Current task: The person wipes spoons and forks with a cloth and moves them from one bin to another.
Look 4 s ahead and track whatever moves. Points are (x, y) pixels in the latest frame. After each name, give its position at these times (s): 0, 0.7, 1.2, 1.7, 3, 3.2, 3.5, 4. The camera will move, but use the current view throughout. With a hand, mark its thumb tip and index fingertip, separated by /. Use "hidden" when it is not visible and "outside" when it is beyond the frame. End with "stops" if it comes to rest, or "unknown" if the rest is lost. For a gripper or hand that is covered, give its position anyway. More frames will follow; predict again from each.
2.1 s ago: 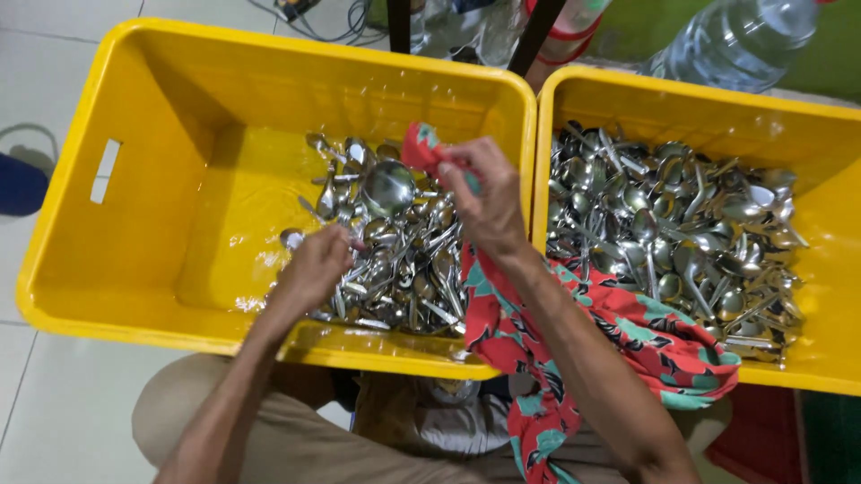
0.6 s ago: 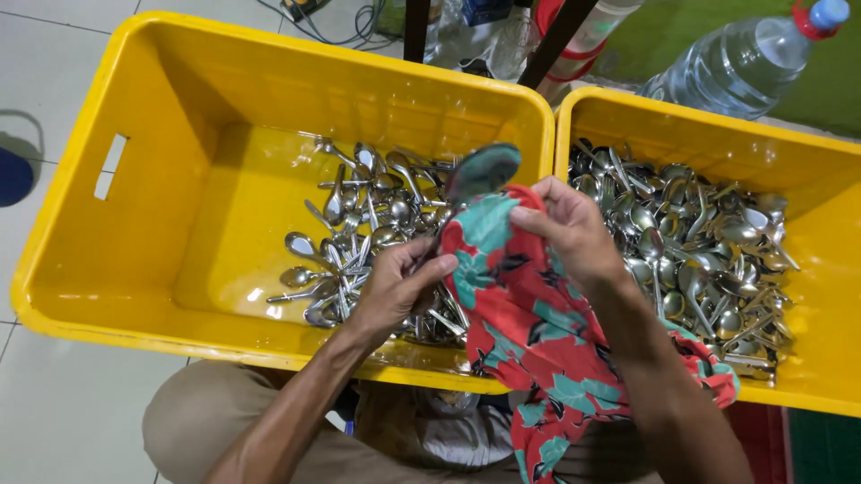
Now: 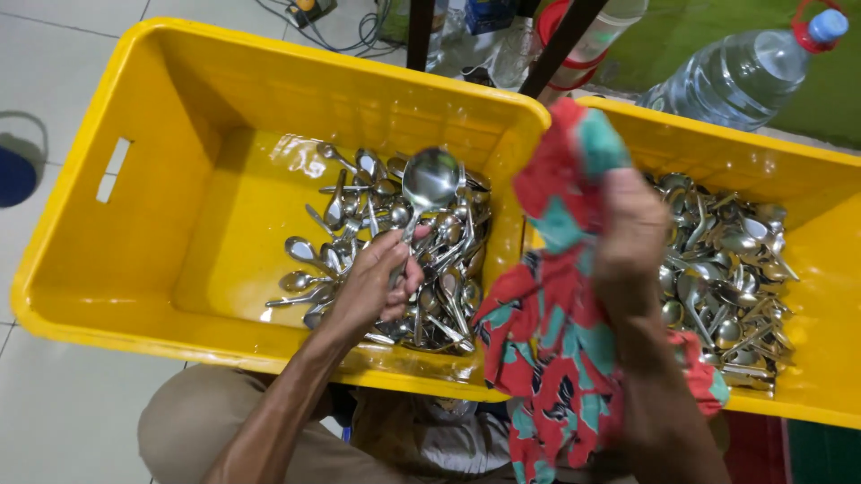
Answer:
red floral cloth: (565, 302) (569, 330) (567, 328) (558, 340) (550, 345) (534, 336) (560, 335) (551, 344)
large steel ladle: (421, 204) (430, 234) (429, 233) (431, 236) (421, 232) (404, 212) (431, 211) (427, 234)
left hand: (402, 246)/(426, 233) (423, 264)/(432, 285) (413, 263)/(425, 285) (409, 264)/(423, 286) (407, 274)/(412, 283) (395, 252)/(413, 262) (430, 256)/(439, 266) (432, 239)/(444, 257)
right hand: (576, 181)/(556, 173) (444, 210)/(452, 218) (444, 215)/(454, 218) (471, 191)/(479, 195) (485, 188)/(473, 199) (490, 193)/(466, 198) (439, 233)/(430, 238) (470, 236)/(468, 215)

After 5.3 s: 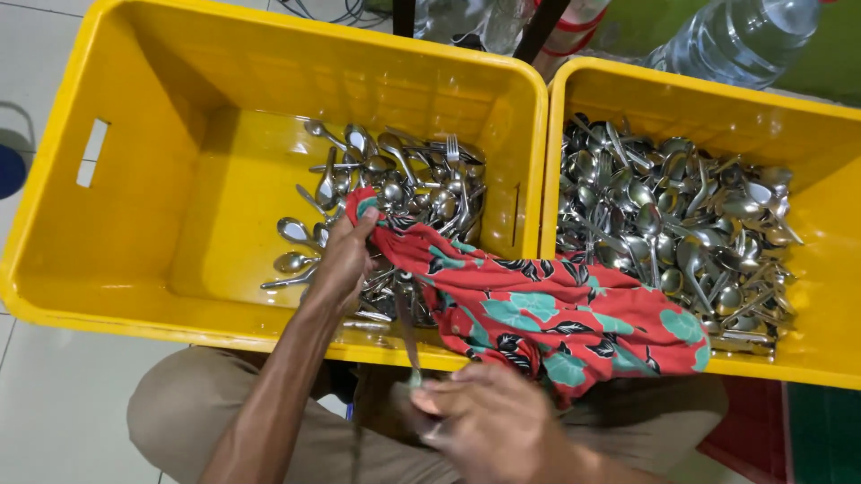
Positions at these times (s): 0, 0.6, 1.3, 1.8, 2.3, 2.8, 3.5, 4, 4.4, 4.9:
red floral cloth: (531, 307) (527, 320) (532, 323) (539, 320) (538, 319) (540, 315) (544, 322) (558, 321) (554, 315) (523, 300)
large steel ladle: (414, 370) (463, 199) (412, 191) (387, 200) (398, 210) (415, 209) (383, 215) (387, 166) (567, 207) (784, 257)
left hand: (372, 211)/(383, 213) (411, 232)/(431, 246) (410, 224)/(422, 235) (376, 220)/(394, 246) (395, 233)/(397, 251) (410, 248)/(409, 235) (368, 190)/(391, 193) (315, 130)/(347, 114) (401, 165)/(427, 142) (408, 254)/(409, 240)
right hand: (435, 423)/(442, 402) (513, 138)/(504, 149) (441, 160)/(423, 169) (446, 205)/(452, 200) (469, 172)/(474, 180) (426, 186)/(430, 182) (392, 249)/(382, 250) (387, 301)/(403, 297) (456, 185)/(445, 185) (502, 140)/(483, 153)

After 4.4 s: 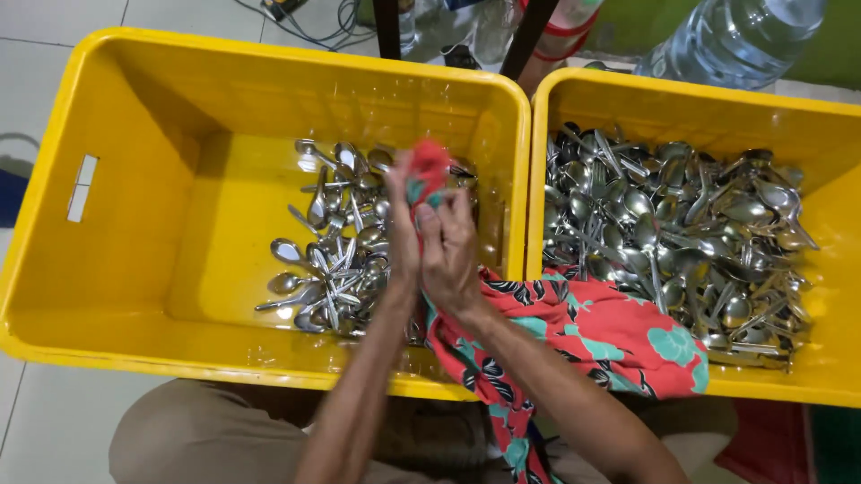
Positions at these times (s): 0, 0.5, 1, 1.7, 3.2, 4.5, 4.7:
red floral cloth: (545, 329) (515, 313) (512, 317) (515, 322) (552, 333) (522, 332) (525, 336)
large steel ladle: (549, 222) (789, 269) stops
steel tablespoon: hidden hidden (318, 207) (301, 251) (399, 250) (381, 212) (421, 208)
left hand: (385, 182)/(414, 156) (401, 268)/(403, 253) (353, 248)/(342, 242) (299, 276)/(289, 278) (380, 263)/(391, 280) (369, 244)/(382, 255) (401, 245)/(413, 248)
right hand: (440, 200)/(430, 200) (488, 151)/(470, 164) (472, 159)/(455, 174) (447, 189)/(436, 170) (410, 216)/(417, 218) (441, 205)/(428, 216) (418, 231)/(405, 227)

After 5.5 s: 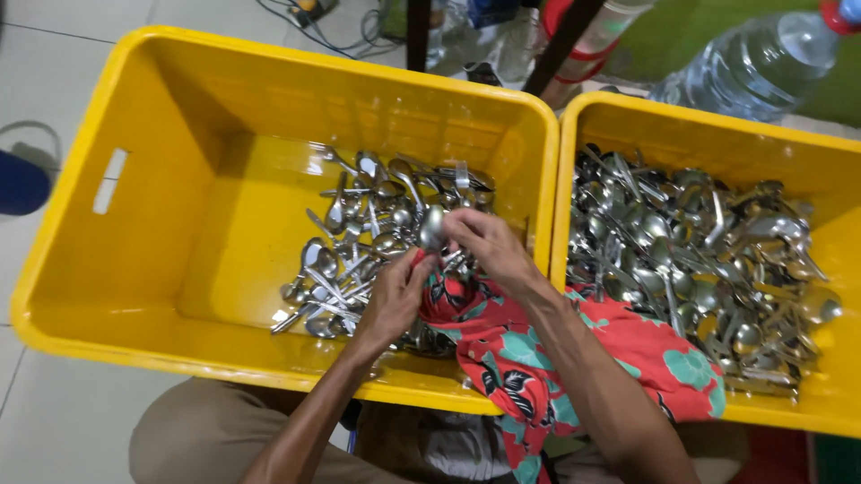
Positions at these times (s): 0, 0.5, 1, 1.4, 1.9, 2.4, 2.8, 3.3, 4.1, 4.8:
red floral cloth: (531, 350) (533, 347) (537, 340) (554, 337) (549, 363) (547, 370) (543, 363) (556, 339) (562, 349) (553, 354)
steel tablespoon: (430, 245) (460, 244) (519, 178) (413, 251) (457, 290) (464, 273) (338, 218) (380, 226) (440, 266) (461, 276)
left hand: (428, 258)/(439, 266) (448, 272)/(454, 285) (418, 263)/(420, 289) (372, 246)/(394, 257) (400, 258)/(422, 251) (431, 278)/(459, 275) (361, 238)/(387, 250) (370, 245)/(397, 248) (430, 282)/(437, 290) (467, 305)/(469, 301)
right hand: (449, 226)/(443, 229) (472, 197)/(468, 213) (570, 151)/(554, 164) (405, 312)/(401, 306) (472, 295)/(466, 307) (484, 204)/(478, 222) (444, 327)/(433, 264) (535, 211)/(502, 231) (457, 242)/(461, 233) (514, 295)/(498, 264)

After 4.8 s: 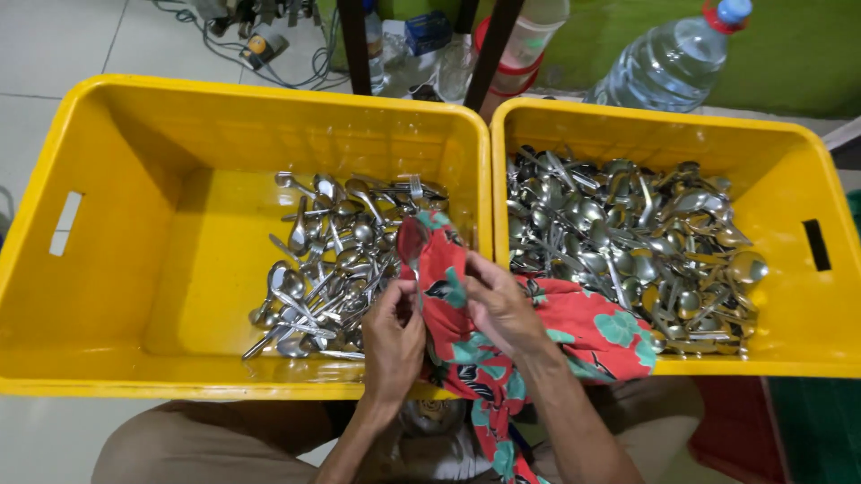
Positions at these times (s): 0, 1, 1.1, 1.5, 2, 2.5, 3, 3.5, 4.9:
red floral cloth: (504, 329) (534, 343) (531, 341) (526, 326) (527, 332) (545, 337) (527, 334) (499, 330) (547, 334)
steel tablespoon: (414, 269) (390, 260) (376, 257) (406, 293) (412, 295) (419, 280) (406, 158) hidden hidden
left hand: (422, 294)/(425, 291) (400, 254)/(427, 252) (393, 262)/(424, 265) (395, 311)/(412, 299) (399, 326)/(399, 313) (418, 293)/(398, 279) (399, 156)/(402, 130) (431, 298)/(437, 288) (523, 285)/(526, 278)
right hand: (463, 280)/(449, 257) (428, 322)/(425, 339) (429, 320)/(430, 335) (430, 292)/(442, 281) (430, 267)/(430, 257) (424, 299)/(412, 308) (417, 293)/(413, 308) (499, 256)/(475, 268) (639, 270)/(608, 273)

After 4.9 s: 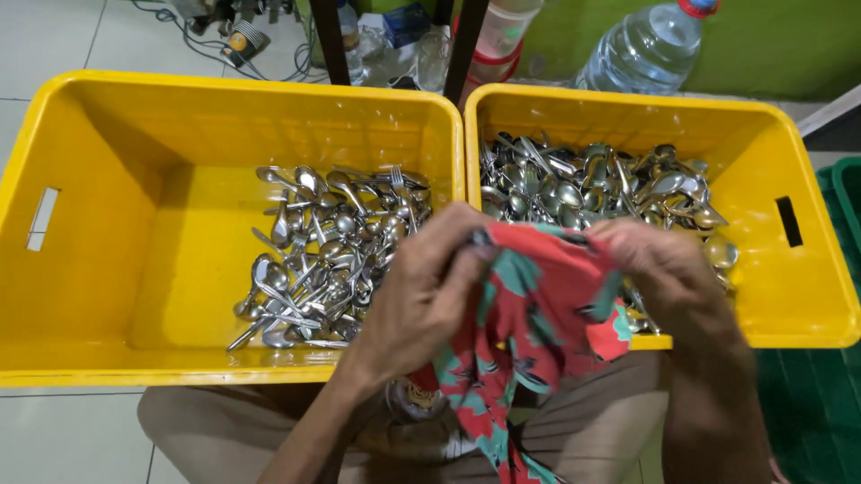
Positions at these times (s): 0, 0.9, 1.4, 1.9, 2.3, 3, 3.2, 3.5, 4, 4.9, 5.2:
red floral cloth: (525, 309) (566, 328) (620, 365) (480, 300) (478, 295) (482, 301) (478, 300) (477, 302) (487, 312) (486, 315) (489, 323)
small steel spoon: hidden hidden hidden hidden hidden (248, 236) (263, 241) (265, 243) (303, 221) (381, 244) (389, 251)
left hand: (495, 257)/(500, 251) (633, 368)/(638, 306) (593, 420)/(602, 353) (348, 260)/(349, 268) (381, 314)/(358, 309) (252, 255)/(258, 259) (264, 260)/(268, 267) (271, 260)/(273, 267) (294, 239)/(297, 246) (372, 256)/(382, 270) (379, 263)/(388, 278)

